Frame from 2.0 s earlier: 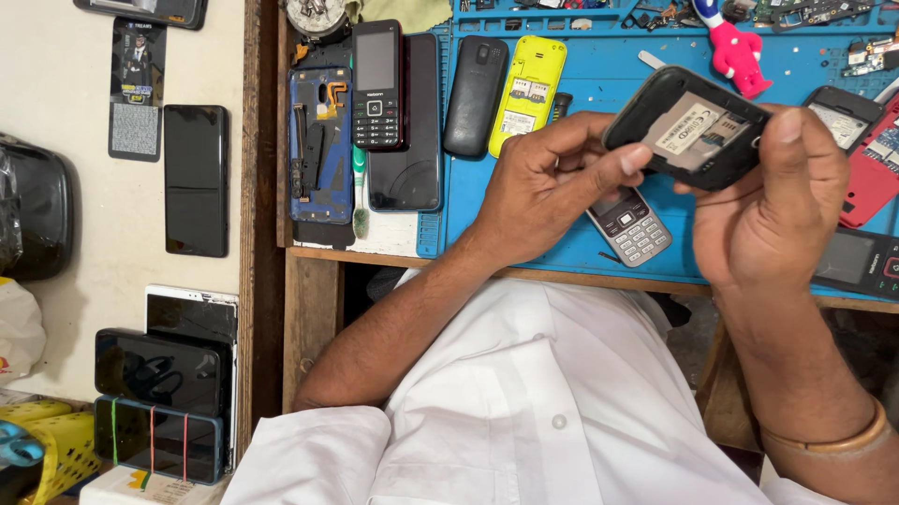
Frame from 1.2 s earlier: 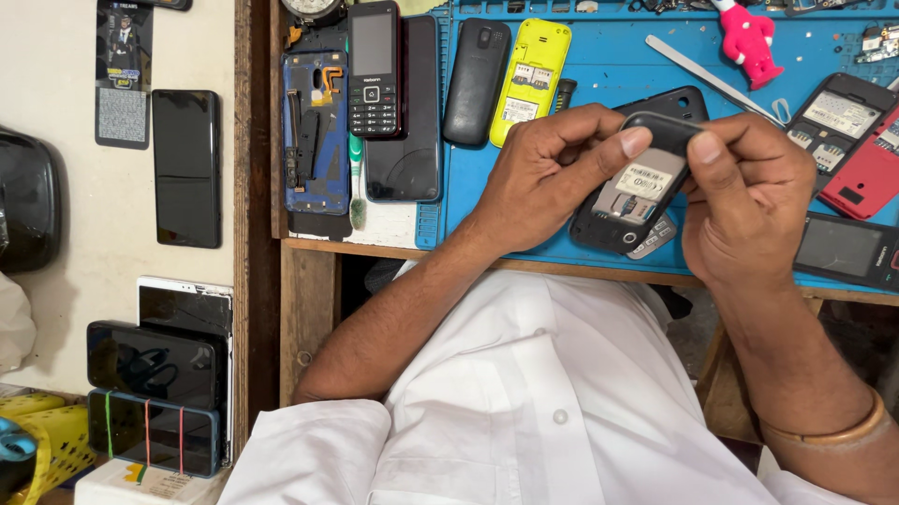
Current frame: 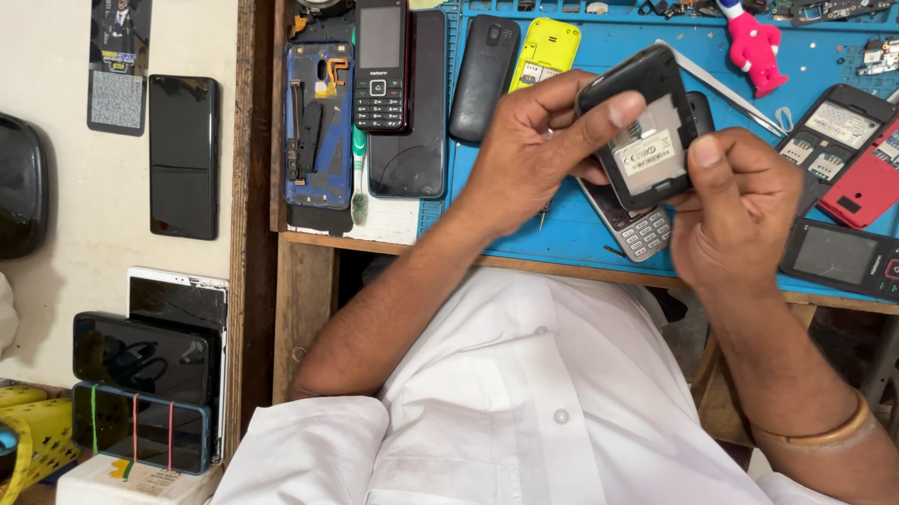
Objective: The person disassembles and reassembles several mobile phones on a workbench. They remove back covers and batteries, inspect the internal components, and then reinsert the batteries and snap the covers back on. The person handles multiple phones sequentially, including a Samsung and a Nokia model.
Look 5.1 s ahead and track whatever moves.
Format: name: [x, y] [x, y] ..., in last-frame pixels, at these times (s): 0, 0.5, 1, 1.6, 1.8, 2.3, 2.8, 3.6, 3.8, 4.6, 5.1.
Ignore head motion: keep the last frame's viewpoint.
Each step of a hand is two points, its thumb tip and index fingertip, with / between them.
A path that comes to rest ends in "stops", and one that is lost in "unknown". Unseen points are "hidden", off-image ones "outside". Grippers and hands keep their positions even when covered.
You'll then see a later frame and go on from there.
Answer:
black Samsung touchscreen phone: [639, 129] [652, 146] [645, 97] [638, 60] [637, 61] [622, 80] [638, 83] [637, 30] [653, 34] [671, 141] [666, 117]
left hand: [623, 103]/[633, 118] [633, 120]/[648, 134] [624, 63]/[649, 71] [600, 33]/[630, 53] [595, 27]/outside [611, 23]/outside [616, 15]/outside outside outside [668, 99]/[686, 94] [663, 102]/[683, 66]
right hand: [704, 151]/[678, 179] [702, 134]/[683, 166] [719, 49]/[687, 83] [633, 144]/[647, 166] [624, 144]/[661, 168] [599, 161]/[650, 170] [634, 149]/[678, 161] [644, 91]/[677, 111] [672, 91]/[676, 123] [744, 105]/[698, 103] [736, 94]/[711, 97]

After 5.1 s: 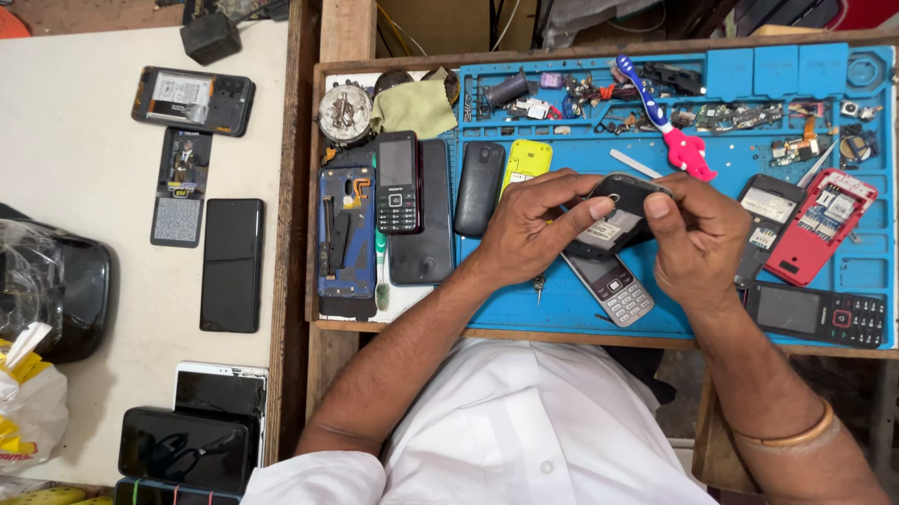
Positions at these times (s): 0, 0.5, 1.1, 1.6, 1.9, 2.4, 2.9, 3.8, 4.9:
black Samsung touchscreen phone: [612, 217] [632, 215] [655, 193] [645, 184] [638, 166] [622, 196] [603, 209] [615, 197] [610, 221]
left hand: [606, 210]/[617, 185] [610, 220]/[619, 203] [615, 218]/[626, 186] [601, 212]/[610, 182] [578, 190]/[602, 166] [593, 196]/[604, 192] [590, 197]/[597, 173] [603, 219]/[607, 183] [605, 235]/[606, 209]
right hand: [659, 201]/[646, 200] [677, 198]/[669, 178] [712, 179]/[702, 161] [659, 186]/[684, 160] [663, 185]/[667, 172] [659, 183]/[651, 187] [620, 210]/[637, 201] [627, 219]/[635, 201] [632, 226]/[642, 206]

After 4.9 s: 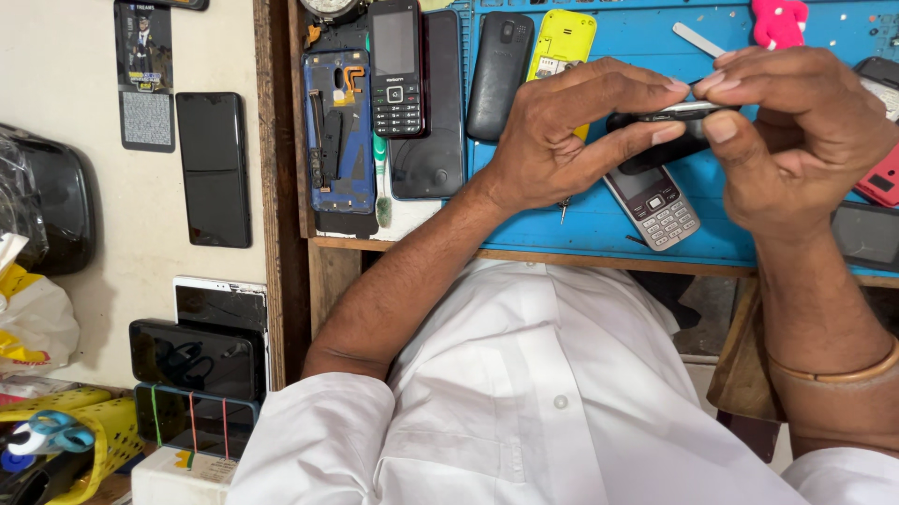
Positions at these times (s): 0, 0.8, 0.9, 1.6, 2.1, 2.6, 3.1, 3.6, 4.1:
black Samsung touchscreen phone: [674, 114] [681, 107] [689, 102] [692, 70] [687, 44] [693, 57] [668, 68] [669, 69] [654, 63]
left hand: [665, 135]/[673, 96] [670, 124]/[686, 76] [664, 115]/[680, 75] [608, 57]/[633, 34] [589, 26]/[608, 11] [610, 35]/[640, 7] [587, 18]/[625, 26] [575, 26]/[625, 35] [621, 54]/[628, 3]
right hand: [705, 121]/[722, 91] [681, 117]/[705, 95] [681, 115]/[706, 89] [721, 111]/[743, 77] [726, 101]/[734, 85] [745, 103]/[763, 89] [688, 106]/[748, 55] [698, 110]/[749, 72] [674, 119]/[713, 78]

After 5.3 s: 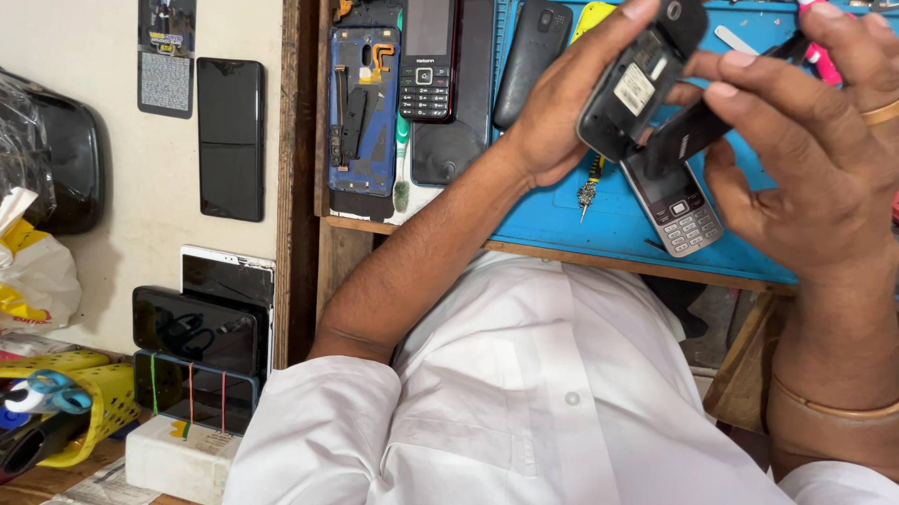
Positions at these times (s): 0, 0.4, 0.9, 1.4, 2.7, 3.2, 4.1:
black Samsung touchscreen phone: [642, 77] [660, 101] [659, 89] [662, 95] [765, 82] [732, 76] [716, 75]
black Samsung back cover: [716, 112] [673, 117] [678, 89] [676, 95] [766, 84] [731, 79] [712, 75]
left hand: [634, 5]/[701, 24] [678, 34]/[727, 43] [698, 101]/[720, 27] [701, 142]/[729, 41] [701, 83]/[694, 112] [707, 78]/[718, 63] [700, 84]/[699, 53]
right hand: [737, 142]/[719, 96] [693, 141]/[686, 103] [647, 198]/[750, 40] [620, 183]/[717, 46] [809, 93]/[797, 92] [732, 115]/[728, 102] [675, 140]/[727, 129]

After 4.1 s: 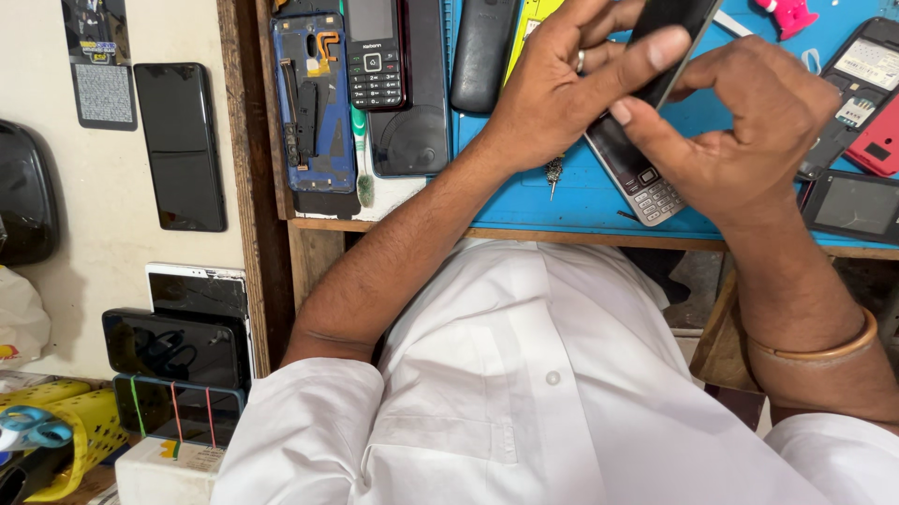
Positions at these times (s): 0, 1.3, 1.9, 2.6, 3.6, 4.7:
black Samsung touchscreen phone: [667, 39] [672, 85] [699, 79] [694, 28] [711, 64] [297, 75]
black Samsung back cover: [664, 39] [675, 98] [704, 72] [689, 32] [708, 73] hidden
left hand: [652, 51]/[649, 17] [659, 103]/[678, 57] [671, 116]/[692, 66] [664, 94]/outside [660, 102]/[663, 61] [328, 86]/[299, 51]
right hand: [631, 112]/[683, 96] [720, 98]/[742, 62] [693, 100]/[733, 44] [723, 65]/[736, 20] [762, 76]/[779, 42] [607, 191]/[633, 79]

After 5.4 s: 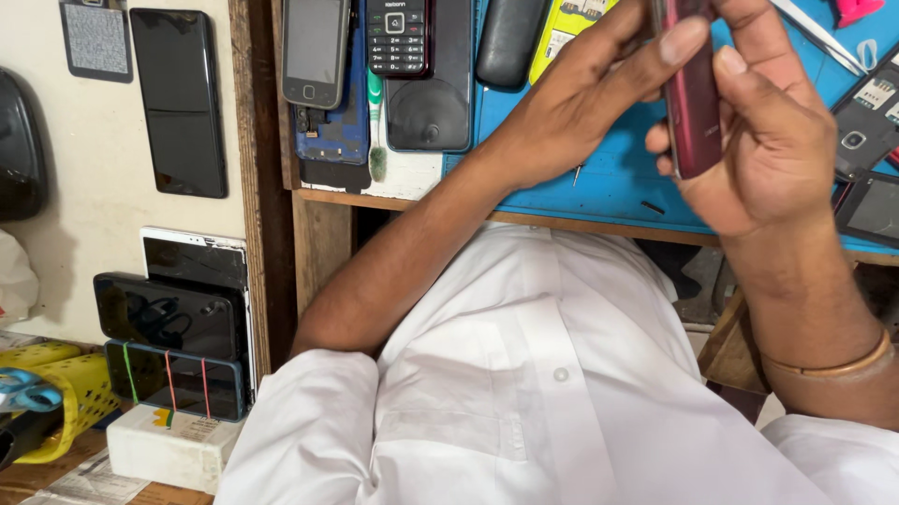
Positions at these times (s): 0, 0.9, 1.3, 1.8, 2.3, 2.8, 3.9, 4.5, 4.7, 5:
silver and maroon keypad phone: [691, 84] [642, 69] [658, 66] [664, 73] [715, 37] [741, 2] outside outside [723, 10] [709, 20]
left hand: [679, 43]/[692, 23] [625, 32]/[630, 26] [620, 25]/[637, 17] [641, 29]/outside [655, 40]/outside [704, 105]/outside [679, 75]/outside [685, 76]/outside [682, 71]/outside [676, 72]/outside
right hand: [740, 57]/[710, 22] [650, 124]/[657, 53] [693, 102]/[659, 55] [694, 100]/[660, 71] [742, 67]/[713, 32] [771, 54]/[741, 14] [768, 48]/[741, 6] [764, 52]/[740, 11] [746, 60]/[717, 16] [738, 67]/[706, 29]

